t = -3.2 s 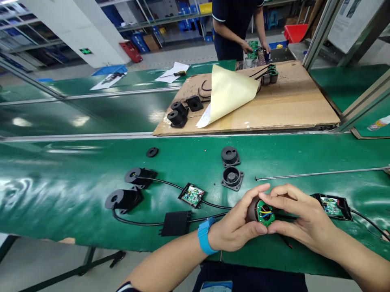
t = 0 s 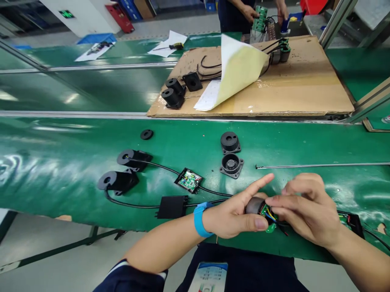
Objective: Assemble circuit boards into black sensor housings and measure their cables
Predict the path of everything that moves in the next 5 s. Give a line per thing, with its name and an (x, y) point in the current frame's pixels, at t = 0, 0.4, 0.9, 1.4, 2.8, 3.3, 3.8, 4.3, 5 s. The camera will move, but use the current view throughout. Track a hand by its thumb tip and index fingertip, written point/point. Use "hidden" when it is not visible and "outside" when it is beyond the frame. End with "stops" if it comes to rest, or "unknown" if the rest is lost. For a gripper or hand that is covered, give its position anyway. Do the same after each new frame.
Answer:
cylindrical sensor core with round green circuit board: (261, 211) (258, 201) (265, 170) (238, 179) (238, 182) (239, 176) (239, 177) (210, 165) (210, 165)
black round flanged housing base: (232, 165) (232, 165) (233, 169) (236, 182) (238, 185) (240, 178) (242, 179) (216, 166) (216, 166)
open black box with circuit board and cables: (350, 224) (350, 224) (350, 224) (350, 224) (350, 224) (350, 224) (319, 205) (337, 194) (320, 179)
yellow tape measure with extended blade: (325, 165) (325, 165) (325, 165) (325, 165) (325, 165) (325, 165) (325, 165) (325, 165) (369, 167)
right hand: (278, 208)/(270, 202) (260, 214)/(260, 180) (270, 181)/(268, 156) (241, 189)/(241, 170) (241, 192)/(239, 180) (242, 190)/(236, 192) (331, 226)/(331, 200) (357, 207)/(347, 201) (348, 170)/(339, 169)

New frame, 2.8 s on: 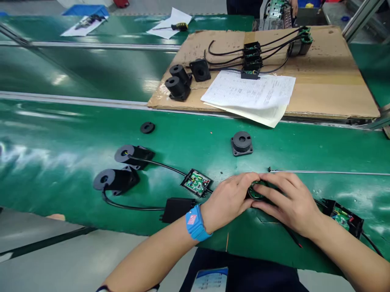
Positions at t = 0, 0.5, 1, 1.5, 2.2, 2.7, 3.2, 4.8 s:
cylindrical sensor core with round green circuit board: (256, 190) (258, 185) (251, 183) (212, 167) stops
black round flanged housing base: (254, 192) (258, 186) (253, 185) (215, 168) stops
open black box with circuit board and cables: (343, 218) (343, 218) (339, 218) (372, 214) (353, 201) (366, 201) (369, 204) hidden
yellow tape measure with extended blade: (335, 172) (335, 172) (335, 172) (335, 172) (367, 177) (373, 182) (380, 189) outside
left hand: (254, 197)/(262, 177) (255, 195)/(262, 182) (249, 195)/(257, 194) (381, 258)/(372, 195) (323, 197)/(320, 170) (329, 200)/(330, 192) (329, 205)/(326, 199) unknown
right hand: (258, 200)/(257, 188) (261, 199)/(253, 201) (349, 239)/(348, 211) (387, 226)/(374, 218) (372, 182)/(359, 179) unknown

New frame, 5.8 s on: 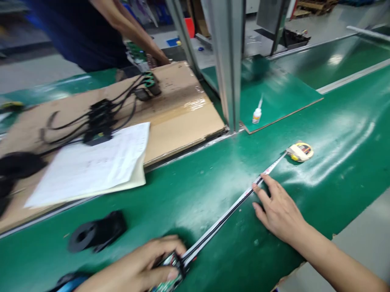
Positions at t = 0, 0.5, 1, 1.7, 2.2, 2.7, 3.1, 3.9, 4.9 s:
open black box with circuit board and cables: (168, 274) (166, 275) (167, 278) outside (173, 273) (133, 274) (149, 234) (162, 232) (164, 232)
left hand: (179, 270)/(185, 258) (173, 288)/(186, 261) (171, 289)/(186, 263) outside outside/(175, 283) (141, 287)/(96, 276) (154, 258)/(136, 235) (148, 258)/(146, 239) (157, 253)/(152, 231)
right hand: (258, 200)/(255, 185) (255, 205)/(253, 183) (257, 204)/(257, 182) (248, 216)/(244, 206) (189, 263)/(187, 254) (170, 245)/(150, 251) (164, 238)/(152, 222) (164, 242)/(162, 231) (162, 240)/(163, 228)

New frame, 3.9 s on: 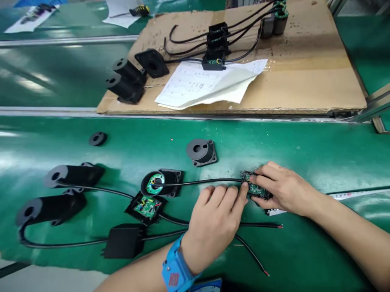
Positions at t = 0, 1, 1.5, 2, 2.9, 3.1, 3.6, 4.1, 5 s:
open black box with circuit board and cables: (257, 186) (256, 186) (256, 186) (261, 205) (250, 211) (251, 213) (241, 210) (242, 208) (246, 209)
left hand: (242, 200)/(247, 184) (247, 201)/(246, 179) (243, 197)/(246, 179) (245, 214)/(251, 186) (234, 210)/(246, 190) (237, 208)/(250, 197) (229, 194)/(244, 196) (237, 198)/(246, 195) (246, 202)/(254, 185)
right hand: (254, 195)/(252, 183) (252, 192)/(252, 182) (251, 192)/(254, 184) (256, 214)/(263, 199) (251, 219)/(245, 218) (251, 223)/(244, 221) (244, 235)/(248, 208) (243, 214)/(230, 203) (240, 208)/(234, 200)

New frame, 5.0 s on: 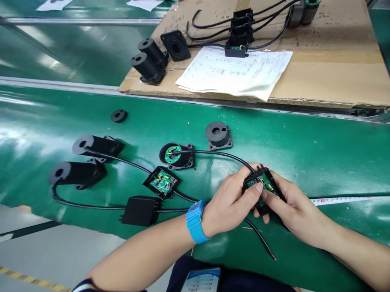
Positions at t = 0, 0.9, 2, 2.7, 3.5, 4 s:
open black box with circuit board and cables: (263, 191) (264, 192) (263, 183) (257, 174) (270, 140) (258, 148)
left hand: (265, 183)/(272, 170) (262, 193)/(267, 173) (266, 185)/(258, 174) (255, 173)/(252, 163) (275, 178)/(264, 155) (282, 184)/(273, 165)
right hand: (257, 189)/(249, 183) (260, 180)/(245, 178) (272, 174)/(260, 177) (268, 188)/(261, 161) (295, 150)/(284, 149) (282, 174)/(272, 175)

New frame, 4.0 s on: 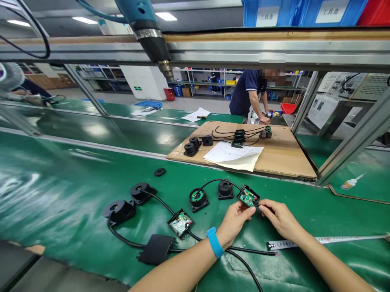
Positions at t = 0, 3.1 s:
left hand: (258, 208)/(256, 204) (185, 231)/(194, 214)
right hand: (260, 206)/(257, 212) (271, 254)/(273, 245)

